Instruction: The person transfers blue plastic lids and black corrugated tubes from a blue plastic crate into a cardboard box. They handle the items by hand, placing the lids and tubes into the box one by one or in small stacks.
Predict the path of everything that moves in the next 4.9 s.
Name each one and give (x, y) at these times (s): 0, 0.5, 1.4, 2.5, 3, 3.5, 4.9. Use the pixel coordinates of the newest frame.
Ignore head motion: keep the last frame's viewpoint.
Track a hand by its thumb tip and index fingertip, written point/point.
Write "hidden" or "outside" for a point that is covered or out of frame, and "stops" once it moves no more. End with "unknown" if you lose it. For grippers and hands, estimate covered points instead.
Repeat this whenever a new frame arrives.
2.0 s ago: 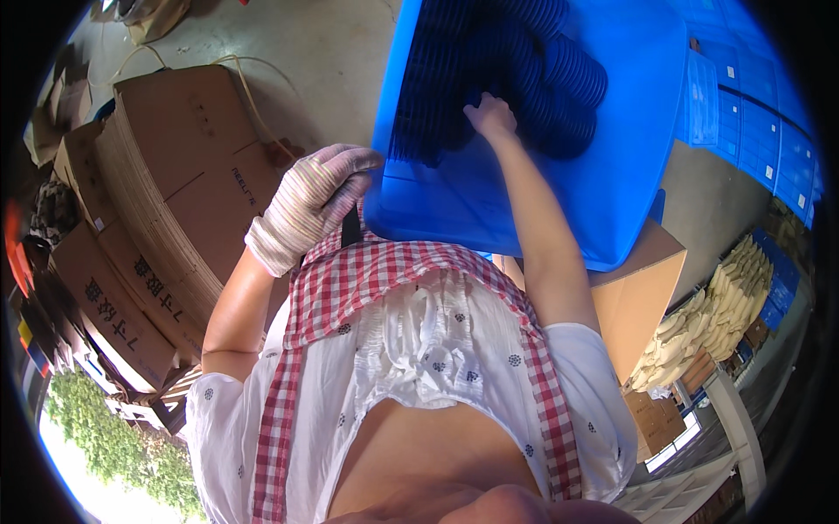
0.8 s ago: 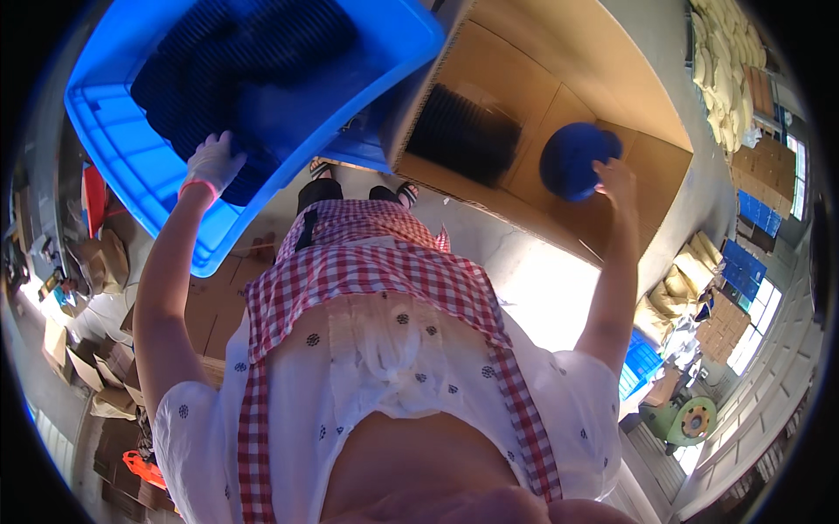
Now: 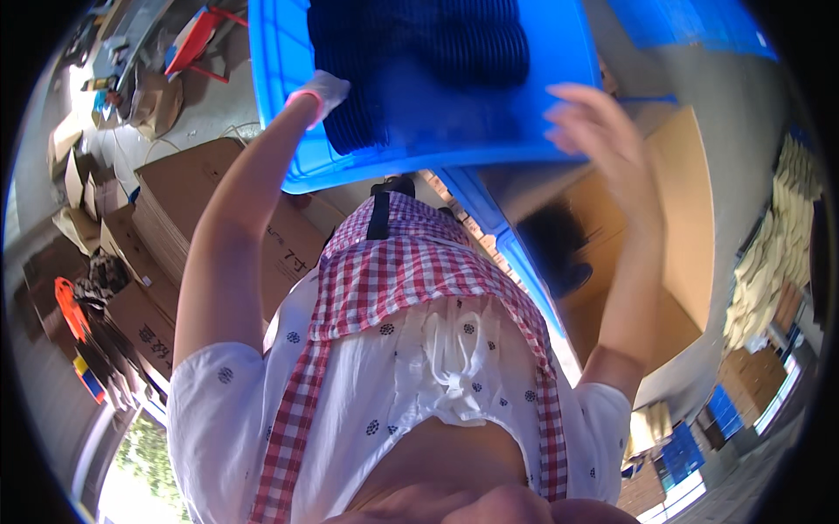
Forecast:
stack of blue plastic reels: hidden (420, 94) (429, 92) (426, 34) (476, 94) (477, 65) (613, 264)
stack of blue plastic reels: (351, 121) (390, 114) (399, 113) (390, 45) (436, 103) (413, 71) (408, 64)
left hand: (343, 84)/(329, 93) (397, 138)/(390, 130) (403, 134)/(402, 137) (364, 101)/(367, 101) (427, 130)/(418, 125) (414, 103)/(404, 100) (375, 85)/(377, 73)
right hand: (566, 122)/(553, 99) (409, 119)/(412, 95) (413, 119)/(421, 113) (429, 76)/(444, 77) (480, 111)/(492, 123) (495, 88)/(499, 96) (620, 290)/(617, 294)

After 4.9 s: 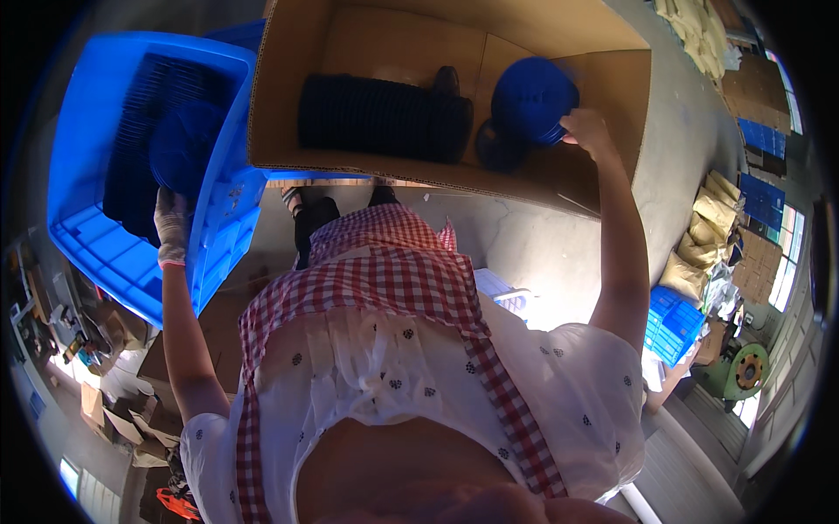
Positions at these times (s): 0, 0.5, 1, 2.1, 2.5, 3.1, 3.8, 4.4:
stack of blue plastic reels: (534, 101) (456, 135) (439, 146) stops
stack of blue plastic reels: (185, 148) (182, 155) (173, 164) (135, 201) (145, 194) (172, 157) (146, 139) (519, 153)
blue plastic reel: (498, 147) (498, 147) (496, 142) (490, 151) (497, 152) (388, 165) stops
left hand: (179, 190)/(175, 178) (177, 196)/(170, 186) (170, 204)/(165, 195) (141, 233)/(137, 226) (148, 224)/(146, 219) (158, 206)/(154, 197) (159, 204)/(148, 194) (203, 236)/(198, 197)
right hand: (556, 119)/(559, 125) (471, 163)/(458, 154) (511, 126)/(510, 123) (494, 143)/(483, 123) (503, 140)/(487, 131) (348, 83)/(334, 57) (154, 115)/(147, 78) (512, 127)/(522, 101)

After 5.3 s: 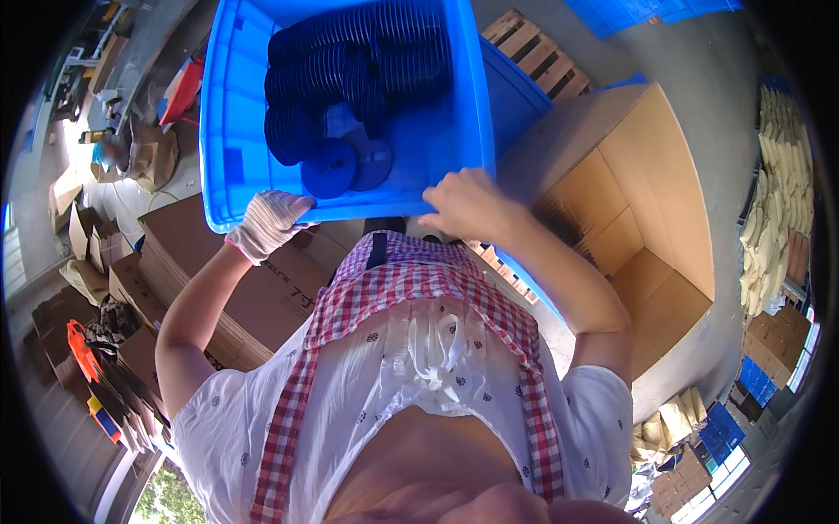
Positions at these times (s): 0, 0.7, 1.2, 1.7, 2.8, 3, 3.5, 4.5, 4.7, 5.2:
blue plastic crate: (347, 105) (372, 111) (382, 123) (388, 115) stops
open cardboard box: (616, 223) (616, 223) (616, 223) (591, 254) (620, 253) stops
stack of blue plastic reels: hidden hidden hidden hidden hidden hidden (364, 92) (373, 113) (365, 112) (365, 96)
left hand: (312, 221)/(309, 209) (267, 190)/(274, 180) (279, 188)/(286, 178) (403, 209)/(428, 163) (421, 214)/(446, 183) (348, 142)/(346, 118) (334, 86)/(314, 70) (336, 72)/(331, 82) (338, 83)/(329, 84) (334, 94)/(324, 79)
right hand: (426, 222)/(444, 211) (373, 262)/(383, 248) (374, 274)/(387, 262) (579, 336)/(557, 315) (602, 335)/(588, 324) (446, 134)/(456, 110) (343, 97)/(367, 86) (372, 97)/(366, 108) (366, 100)/(351, 108) (359, 96)/(366, 95)

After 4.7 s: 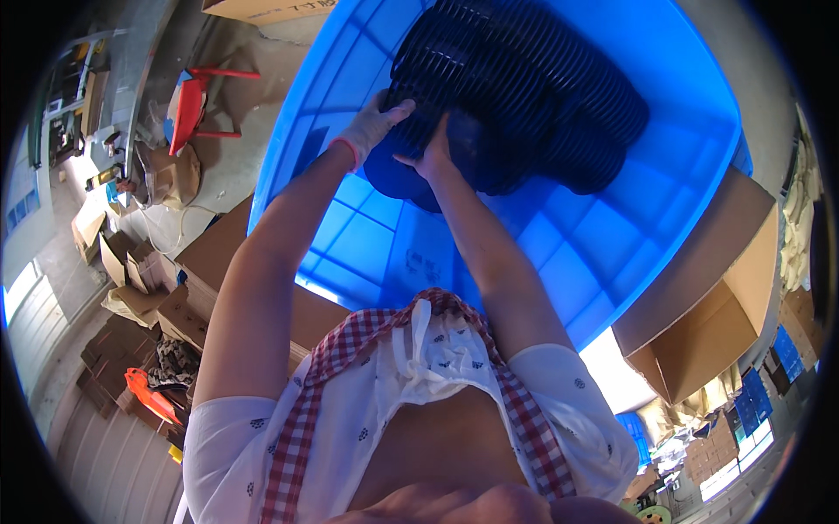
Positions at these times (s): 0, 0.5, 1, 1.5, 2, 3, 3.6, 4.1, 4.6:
stack of blue plastic reels: (443, 124) (450, 112) (444, 102) (443, 106) (447, 130) (430, 154) (649, 317) (698, 367) (641, 323)
stack of blue plastic reels: (406, 115) (407, 103) (401, 99) (400, 102) (399, 114) (383, 162) (455, 166) (680, 307) (596, 321)
left hand: (415, 102)/(394, 94) (410, 113)/(389, 90) (402, 111)/(397, 105) (391, 115)/(392, 112) (388, 123)/(386, 121) (366, 138)/(362, 137) (319, 278)/(299, 206) (573, 395)/(593, 335) (521, 416)/(514, 364)
right hand: (445, 111)/(420, 115) (443, 115)/(448, 109) (416, 100)/(434, 102) (419, 100)/(433, 100) (419, 130)/(438, 132) (455, 142)/(467, 126) (663, 276)/(673, 223) (705, 364)/(713, 356) (635, 316)/(633, 312)

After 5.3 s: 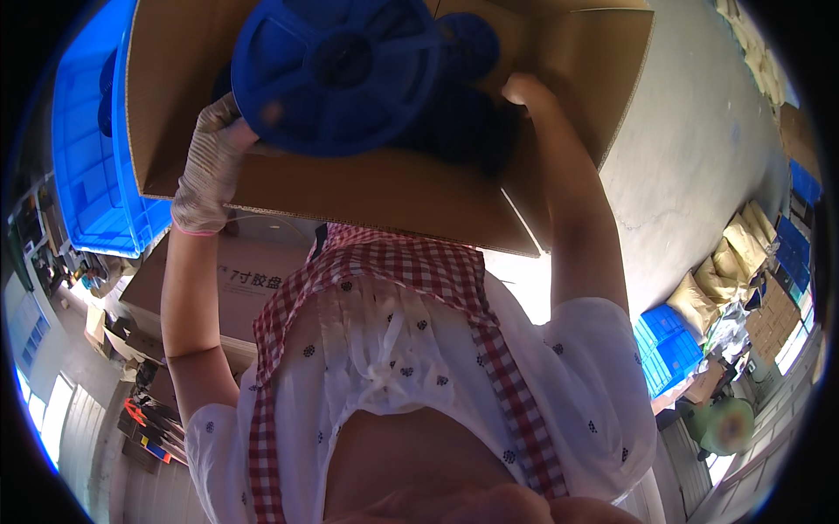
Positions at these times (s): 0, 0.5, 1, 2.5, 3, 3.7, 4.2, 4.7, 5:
stack of blue plastic reels: (488, 128) hidden hidden (458, 121) (458, 121) (458, 121) hidden hidden hidden
stack of blue plastic reels: (341, 63) (459, 132) (500, 145) (484, 124) (484, 124) (484, 124) hidden hidden hidden
blue plastic reel: (467, 46) (467, 46) (467, 46) (467, 46) (479, 49) (454, 38) (397, 92) hidden hidden
blue plastic reel: (385, 52) (385, 52) (385, 52) (389, 50) (388, 54) (374, 100) hidden hidden hidden
left hand: (277, 103)/(287, 94) (409, 156)/(402, 136) (470, 156)/(462, 146) (414, 96)/(407, 76) (379, 59)/(366, 43) (366, 124)/(355, 116) (238, 192)/(230, 155) (128, 210)/(123, 193) (175, 133)/(160, 120)
right hand: (498, 94)/(503, 96) (482, 92)/(491, 112) (473, 87)/(482, 105) (433, 72)/(435, 74) (443, 67)/(469, 40) (495, 14)/(473, 26) (413, 85)/(414, 78) (124, 67)/(130, 61) (114, 118)/(118, 104)

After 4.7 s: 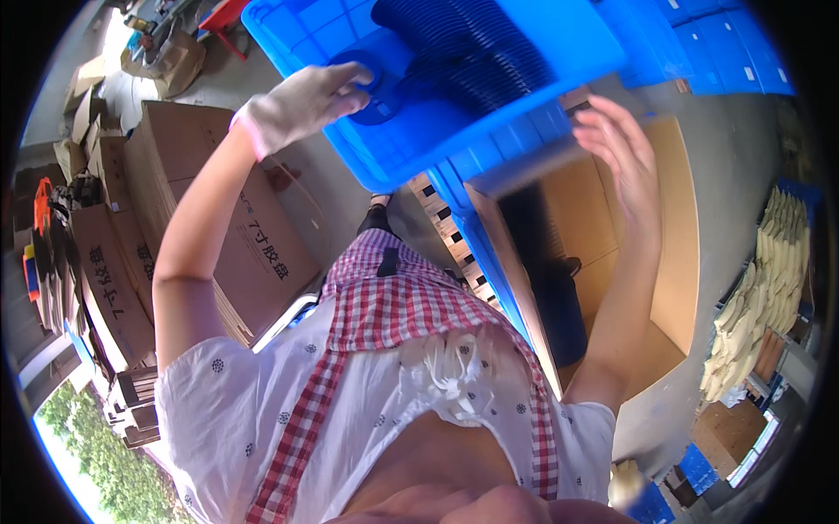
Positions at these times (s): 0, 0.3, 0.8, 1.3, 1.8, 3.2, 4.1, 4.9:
stack of blue plastic reels: hidden hidden (482, 109) (522, 138) (541, 160) (640, 353) (599, 349) (593, 334)
stack of blue plastic reels: hidden hidden (469, 98) (504, 124) (511, 151) (452, 144) (421, 32) (508, 144)
left hand: (376, 116)/(384, 94) (423, 110)/(418, 78) (482, 94)/(472, 79) (504, 120)/(512, 101) (506, 142)/(525, 136) (458, 128)/(453, 119) (386, 8)/outside (500, 126)/(487, 88)
right hand: (607, 134)/(592, 116) (485, 61)/(484, 53) (444, 114)/(478, 128) (482, 142)/(509, 153) (512, 165)/(523, 176) (634, 375)/(632, 370) (603, 327)/(600, 329) (526, 258)/(554, 234)

